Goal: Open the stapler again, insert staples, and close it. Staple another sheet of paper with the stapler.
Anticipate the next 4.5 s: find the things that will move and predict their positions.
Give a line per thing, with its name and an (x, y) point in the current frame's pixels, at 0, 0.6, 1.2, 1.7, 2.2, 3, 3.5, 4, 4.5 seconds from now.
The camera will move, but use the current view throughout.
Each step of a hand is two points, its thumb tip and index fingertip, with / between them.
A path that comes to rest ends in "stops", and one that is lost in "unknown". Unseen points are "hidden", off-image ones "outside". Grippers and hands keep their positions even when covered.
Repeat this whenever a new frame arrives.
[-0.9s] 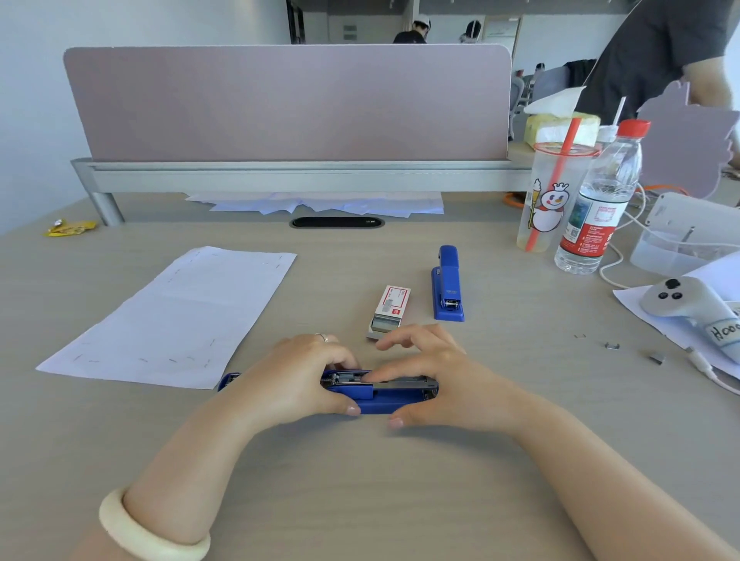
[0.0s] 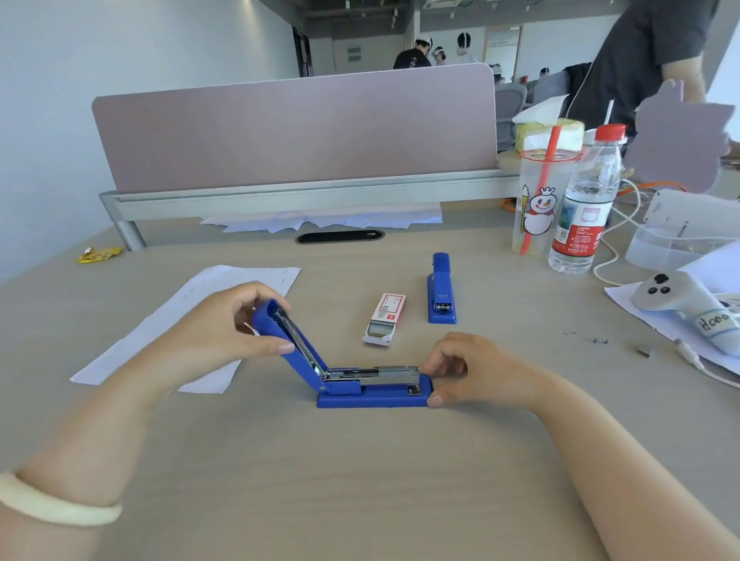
blue stapler: (361, 386) (370, 375) (362, 373) (362, 373) (362, 373) (362, 373) (343, 369) (306, 372) (329, 376)
white paper sheet with staples: (191, 310) (191, 310) (191, 310) (170, 330) (103, 247) (450, 237) (434, 303) (407, 312) (422, 311)
left hand: (291, 349)/(290, 319) (373, 355)/(388, 328) (176, 362)/(181, 342) (177, 404)/(168, 349) (43, 302)/(50, 329) (374, 256)/(388, 245) (347, 374)/(347, 363) (315, 377)/(313, 367) (375, 287)/(382, 287)
right hand: (427, 402)/(425, 379) (421, 374)/(415, 345) (194, 379)/(203, 336) (190, 361)/(197, 368) (191, 282)/(203, 275) (487, 257)/(485, 225) (455, 309)/(454, 287) (418, 316)/(417, 296) (413, 329)/(410, 324)

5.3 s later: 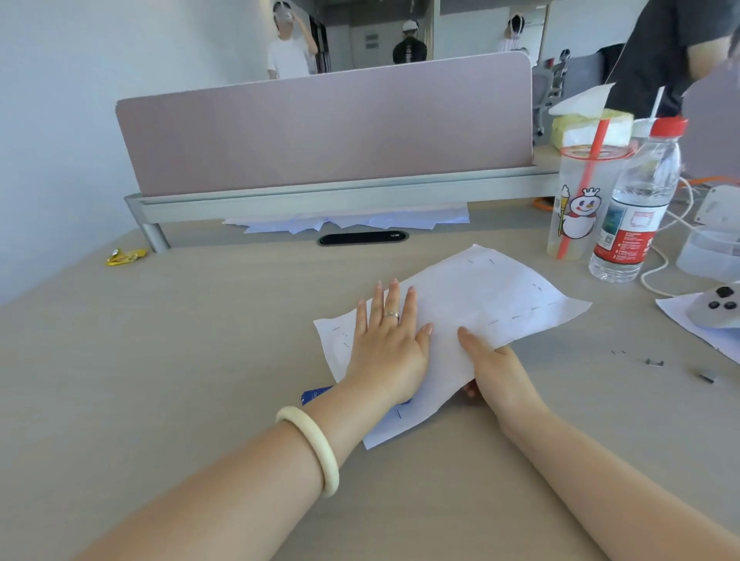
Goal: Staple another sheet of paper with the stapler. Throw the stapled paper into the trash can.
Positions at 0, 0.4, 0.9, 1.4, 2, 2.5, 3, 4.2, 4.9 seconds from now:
blue stapler: (321, 396) (360, 395) (320, 298) (310, 315) (310, 315) (310, 315) (310, 315) hidden hidden
white paper sheet with staples: (449, 318) (451, 325) (445, 324) (449, 317) (443, 332) (449, 346) (402, 320) outside outside
left hand: (423, 320)/(408, 283) (361, 410)/(377, 372) (322, 314)/(317, 285) (374, 372)/(425, 359) (400, 371)/(398, 384) (394, 376)/(408, 374) (309, 353)/(322, 275) unknown
right hand: (461, 328)/(452, 350) (474, 329)/(464, 344) (479, 323)/(466, 329) (478, 313)/(460, 326) (430, 354)/(447, 375) (435, 350)/(452, 379) (430, 302)/(446, 334) outside outside

